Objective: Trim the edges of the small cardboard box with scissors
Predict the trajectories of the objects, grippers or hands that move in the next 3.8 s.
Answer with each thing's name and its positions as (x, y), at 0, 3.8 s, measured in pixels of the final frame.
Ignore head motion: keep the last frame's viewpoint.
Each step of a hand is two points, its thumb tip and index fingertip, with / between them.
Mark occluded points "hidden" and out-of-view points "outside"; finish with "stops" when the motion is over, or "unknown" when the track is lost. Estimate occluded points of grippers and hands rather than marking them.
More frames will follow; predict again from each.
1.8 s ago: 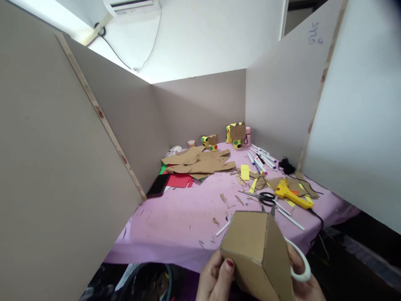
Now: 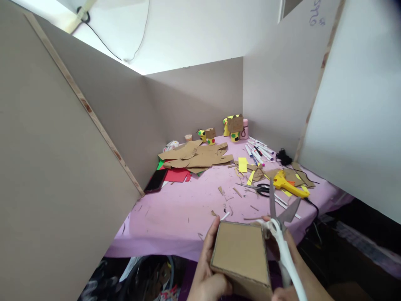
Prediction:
small cardboard box: (241, 258) (193, 218)
white-handled scissors: (279, 234) (269, 209)
left hand: (227, 292)/(217, 219) (176, 209)/(186, 208)
right hand: outside/(263, 220) (265, 233)/(258, 212)

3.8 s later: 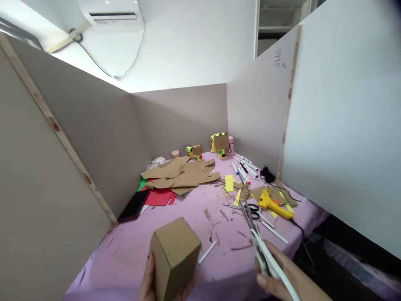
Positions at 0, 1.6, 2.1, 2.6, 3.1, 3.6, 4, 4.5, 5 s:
small cardboard box: (175, 258) hidden (160, 188) (181, 174) (182, 169) stops
white-handled scissors: (258, 241) (227, 169) stops
yellow paper rectangle: (229, 183) (229, 183) (229, 183) (229, 183) (229, 183) (229, 183) (229, 186) (229, 190) (219, 188)
narrow yellow paper strip: (237, 197) (237, 197) (237, 197) (237, 197) (237, 197) (237, 197) (237, 197) (237, 197) (235, 187)

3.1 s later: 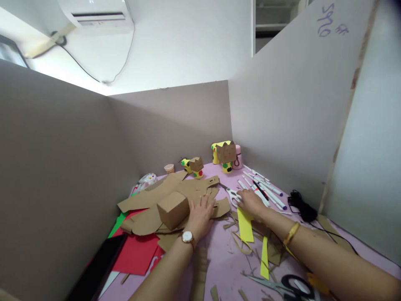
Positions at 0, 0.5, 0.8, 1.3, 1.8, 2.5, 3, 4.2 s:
black-handled scissors: (288, 289) (288, 289) (288, 289) (288, 289) (288, 289) (282, 295) (315, 241) (272, 197)
yellow glue gun: (317, 284) (317, 284) (317, 284) (317, 284) (317, 284) (317, 284) (317, 284) (346, 271)
yellow paper rectangle: (245, 225) (245, 225) (249, 230) (251, 241) (241, 259) (235, 262) (221, 267) (221, 267)
narrow yellow paper strip: (264, 258) (264, 258) (264, 258) (264, 258) (268, 255) (277, 247) stops
left hand: (213, 220)/(216, 201) (228, 214)/(226, 209) (239, 227)/(239, 222) (218, 238)/(220, 234) (217, 238)/(218, 227) (235, 243)/(233, 230) (283, 245)/(274, 223) unknown
right hand: (237, 203)/(237, 197) (244, 193)/(244, 188) (244, 225)/(241, 218) (225, 209)/(224, 203) unknown

